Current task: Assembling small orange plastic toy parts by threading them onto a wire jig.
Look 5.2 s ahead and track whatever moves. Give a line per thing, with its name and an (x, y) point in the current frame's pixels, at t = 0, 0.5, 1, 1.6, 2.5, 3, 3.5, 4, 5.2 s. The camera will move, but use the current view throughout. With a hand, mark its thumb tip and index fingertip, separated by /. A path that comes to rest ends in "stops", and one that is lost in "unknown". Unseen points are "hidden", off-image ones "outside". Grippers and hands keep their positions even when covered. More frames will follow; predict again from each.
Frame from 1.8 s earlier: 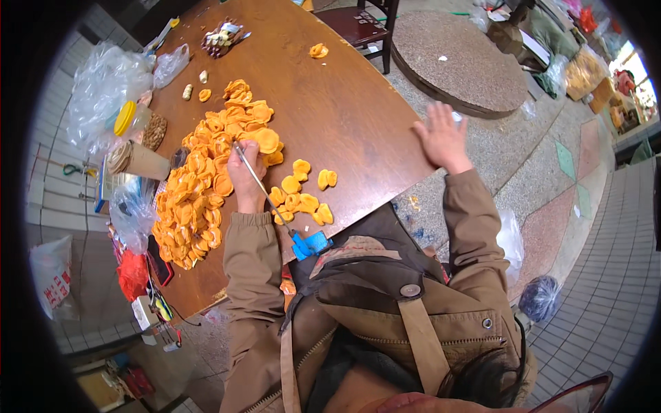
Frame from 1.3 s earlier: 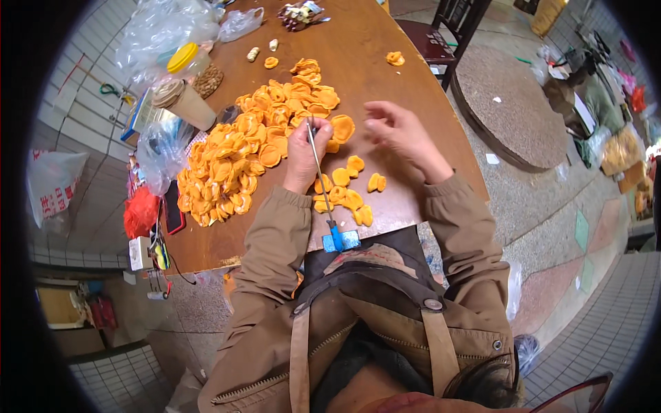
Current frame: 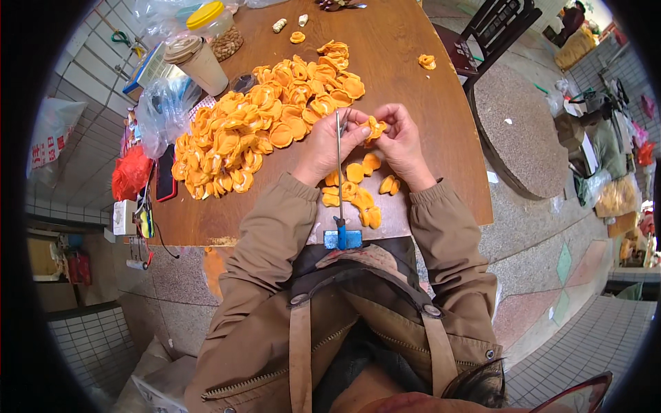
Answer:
light blue thread snips: (344, 120) (337, 112) (330, 104) (303, 101) (274, 131) (266, 133) (295, 108) (294, 134) (294, 127)
small orange fabric piece: (373, 129) (370, 135) (353, 118) (334, 107) (306, 124) (300, 123) (328, 113) stops
left hand: (367, 132)/(365, 125) (360, 135)/(360, 130) (346, 119)/(346, 113) (330, 109)/(327, 102) (301, 132)/(292, 126) (293, 130)/(285, 125) (316, 112)/(318, 111) (324, 126)/(322, 117) (321, 120)/(322, 113)
right hand: (368, 133)/(372, 117) (372, 135)/(368, 131) (358, 119)/(357, 117) (340, 111)/(340, 107) (322, 130)/(326, 130) (310, 133)/(322, 136) (337, 124)/(336, 119) (341, 133)/(340, 126) (341, 122)/(336, 117)

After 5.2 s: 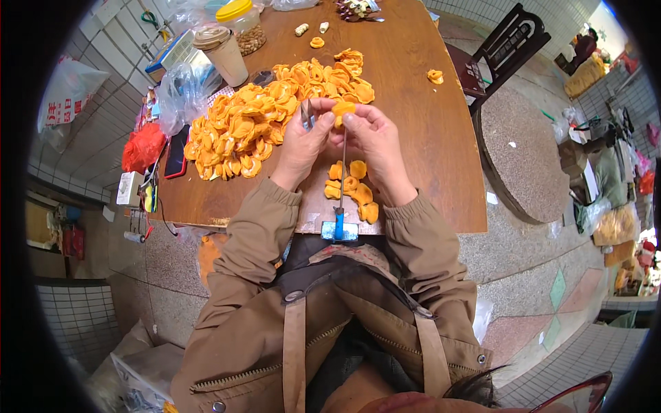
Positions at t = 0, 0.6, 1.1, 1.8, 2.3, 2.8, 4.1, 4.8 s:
light blue thread snips: (308, 114) (317, 95) hidden hidden (290, 181) stops
small orange fabric piece: (343, 110) (348, 100) (359, 127) hidden hidden hidden hidden hidden
handful of finished orange pieces: (353, 189) (353, 189) (353, 178) (355, 170) (357, 174) (356, 164) (259, 315) hidden
clear plastic bag of orange pieces: (211, 255) (211, 255) (211, 255) (211, 255) (211, 255) (211, 255) (211, 255) (213, 277)
left hand: (333, 113)/(334, 108) (337, 97)/(339, 96) (353, 125)/(355, 119) (309, 160)/(310, 137) (355, 200)/(361, 153) (366, 175)/(369, 149) (248, 301)/(252, 299) (278, 284)/(284, 284)
right hand: (351, 116)/(347, 113) (366, 170)/(378, 139) (357, 215)/(368, 152) (362, 159)/(369, 126) (364, 147)/(362, 132) (364, 143)/(364, 127) (402, 143)/(396, 137) (398, 148)/(393, 144)

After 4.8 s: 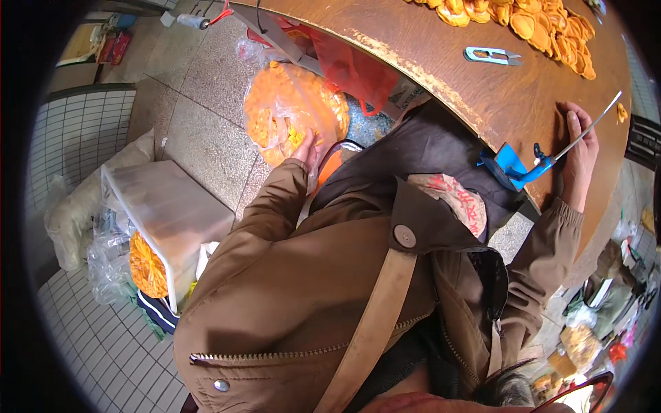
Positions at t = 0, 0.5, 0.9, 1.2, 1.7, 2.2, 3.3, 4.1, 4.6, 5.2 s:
clear plastic bag of orange pieces: (296, 114) (293, 119) (291, 114) (290, 113) (290, 115) (285, 119) (270, 111) (283, 112) (288, 122) (292, 112)
left hand: (323, 141)/(328, 143) (306, 164)/(313, 166) (289, 150)/(288, 150) (281, 129)/(282, 129) (255, 101)/(248, 94) (218, 78)/(217, 64) (185, 104)/(190, 105) (300, 158)/(301, 144) (320, 182)/(321, 166) (344, 161)/(364, 139)
right hand: (571, 115)/(566, 106) (571, 118)/(564, 110) (589, 131)/(583, 124) (593, 148)/(590, 143) (595, 142)/(590, 139) (591, 122)/(585, 118) (565, 115)/(559, 110) (558, 112)/(552, 110) (556, 114)/(551, 110) (552, 106)/(545, 104)

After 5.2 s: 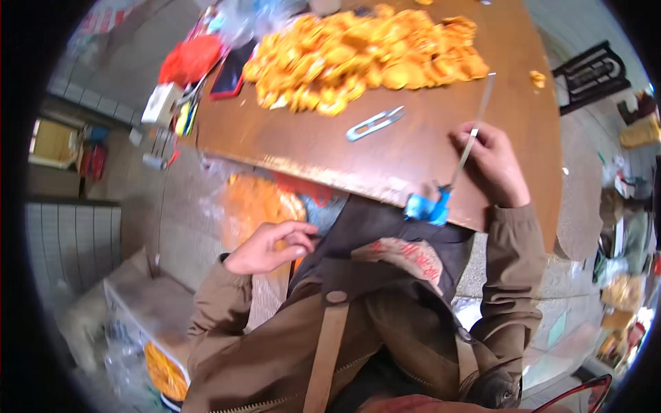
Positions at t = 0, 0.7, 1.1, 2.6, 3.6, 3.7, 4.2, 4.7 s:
small round orange fabric piece: hidden outside outside (478, 89) (475, 99) (473, 101) (480, 99) (449, 110)
left hand: (304, 253)/(315, 232) (419, 1)/(424, 2) outside (467, 85)/(468, 80) (460, 94)/(462, 85) (460, 96)/(461, 90) (457, 86)/(457, 83) (437, 109)/(439, 98)
right hand: (463, 137)/(457, 139) (467, 107)/(461, 105) (461, 106)/(458, 107) (480, 96)/(478, 92) (471, 104)/(472, 91) (469, 105)/(470, 92) (484, 102)/(480, 89) (488, 108)/(483, 96)

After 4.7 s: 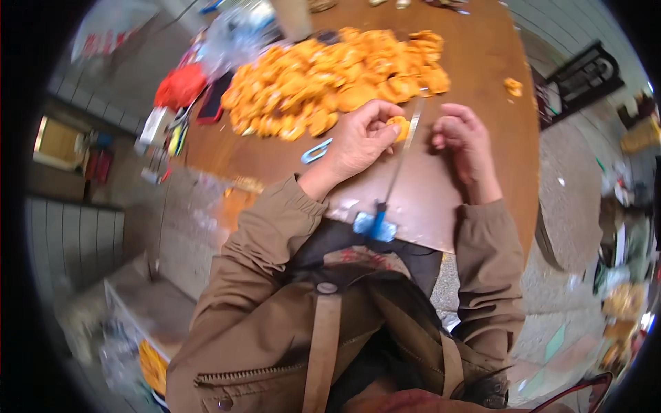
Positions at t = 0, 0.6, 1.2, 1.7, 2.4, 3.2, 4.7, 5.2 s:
small bunch of orange fabric pieces: (426, 43) (426, 43) (426, 43) (426, 43) (412, 36) (471, 70) (446, 132) (451, 147)
small orange fabric piece: hidden hidden hidden hidden hidden hidden (421, 125) (426, 141)
left hand: (390, 128)/(394, 116) (240, 250)/(244, 252) (239, 242)/(244, 241) (290, 172)/(297, 171) (296, 179)/(301, 175) (295, 171)/(300, 169) (422, 111)/(424, 108) (421, 136)/(422, 130)
right hand: (447, 122)/(444, 111) (463, 128)/(455, 122) (468, 129)/(462, 121) (440, 100)/(459, 75) (410, 42)/(407, 30) (463, 61)/(462, 60) (433, 126)/(432, 123) (434, 136)/(436, 136)

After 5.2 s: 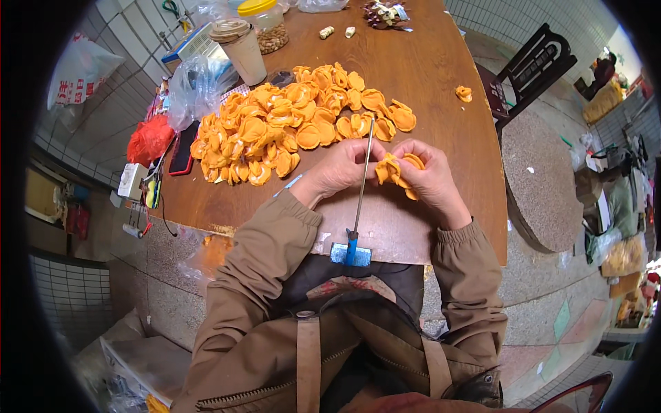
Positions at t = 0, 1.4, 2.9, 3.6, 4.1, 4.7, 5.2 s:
small bunch of orange fabric pieces: (411, 170) (372, 114) (386, 176) (392, 149) (385, 151) (389, 163) (397, 153)
small orange fabric piece: (387, 169) (343, 113) (366, 137) (365, 127) (362, 129) (365, 130) (370, 104)
left hand: (382, 166)/(382, 160) (345, 116)/(343, 103) (356, 165)/(359, 162) (353, 131)/(357, 122) (350, 141)/(351, 137) (359, 130)/(360, 129) (364, 95)/(361, 92)
right hand: (394, 163)/(396, 163) (359, 115)/(359, 107) (369, 167)/(374, 155) (375, 144)/(380, 134) (371, 145)/(371, 137) (375, 141)/(375, 137) (397, 123)/(390, 127)

